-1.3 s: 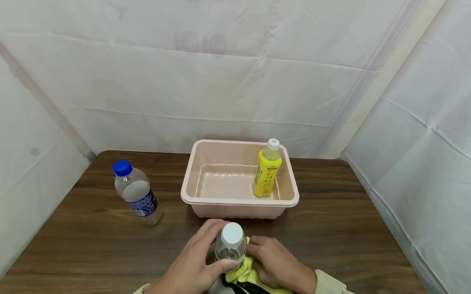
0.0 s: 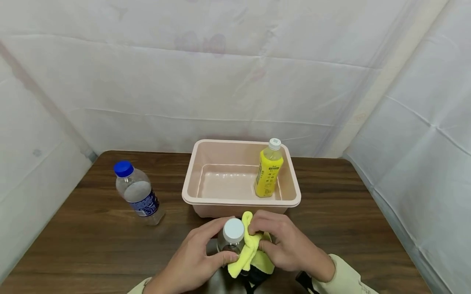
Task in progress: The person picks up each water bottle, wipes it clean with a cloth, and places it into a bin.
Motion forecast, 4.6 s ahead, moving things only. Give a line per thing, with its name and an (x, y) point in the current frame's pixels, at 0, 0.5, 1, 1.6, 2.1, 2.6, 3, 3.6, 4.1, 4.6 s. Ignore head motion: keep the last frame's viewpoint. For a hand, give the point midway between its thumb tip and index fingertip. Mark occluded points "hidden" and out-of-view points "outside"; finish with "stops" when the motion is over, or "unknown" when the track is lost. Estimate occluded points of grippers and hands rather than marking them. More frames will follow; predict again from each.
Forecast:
yellow cloth with black trim: (254, 252) (254, 263) (258, 274) (254, 251) (253, 252) (258, 272) (257, 273) (256, 247) (253, 247) (259, 271)
right hand: (249, 243) (251, 250) (254, 254) (251, 240) (246, 235) (241, 246) (241, 249) (253, 234) (250, 229) (240, 252)

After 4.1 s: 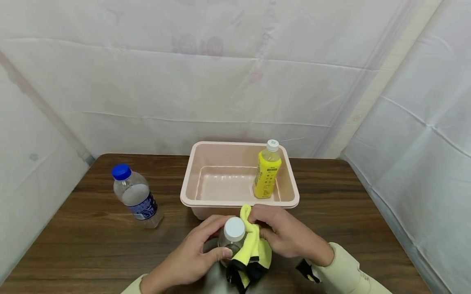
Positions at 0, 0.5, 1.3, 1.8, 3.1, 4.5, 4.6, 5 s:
clear bottle with white cap and red-and-white label: (232, 243) (232, 249) (219, 246) (219, 247) (215, 249) (209, 240) stops
yellow cloth with black trim: (252, 249) (258, 273) (264, 268) stops
left hand: (229, 235) (228, 237) (214, 234) (213, 235) (209, 237) (201, 231) (201, 229) (203, 227)
right hand: (249, 231) (240, 254) (243, 275) (233, 270) (269, 220) (291, 191) stops

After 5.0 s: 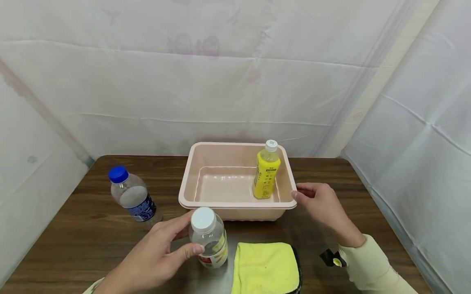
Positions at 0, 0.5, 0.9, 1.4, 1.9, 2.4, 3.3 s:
clear bottle with white cap and red-and-white label: (209, 239) (208, 239) (208, 238) (211, 235) (212, 233) (213, 230) (216, 227)
left hand: (201, 229) (200, 230) (200, 229) (201, 226) (203, 225) (205, 222) (210, 220)

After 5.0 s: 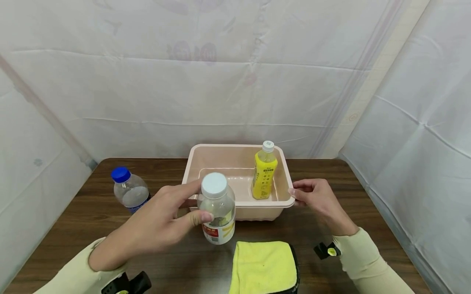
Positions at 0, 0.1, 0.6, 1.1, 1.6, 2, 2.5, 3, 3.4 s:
clear bottle with white cap and red-and-white label: (217, 210) (217, 209) (220, 201) (223, 191) (224, 183) (226, 177) (229, 172) (233, 166) (237, 163)
left hand: (210, 205) (211, 202) (214, 196) (216, 186) (217, 175) (219, 169) (223, 162) (227, 155) (232, 153)

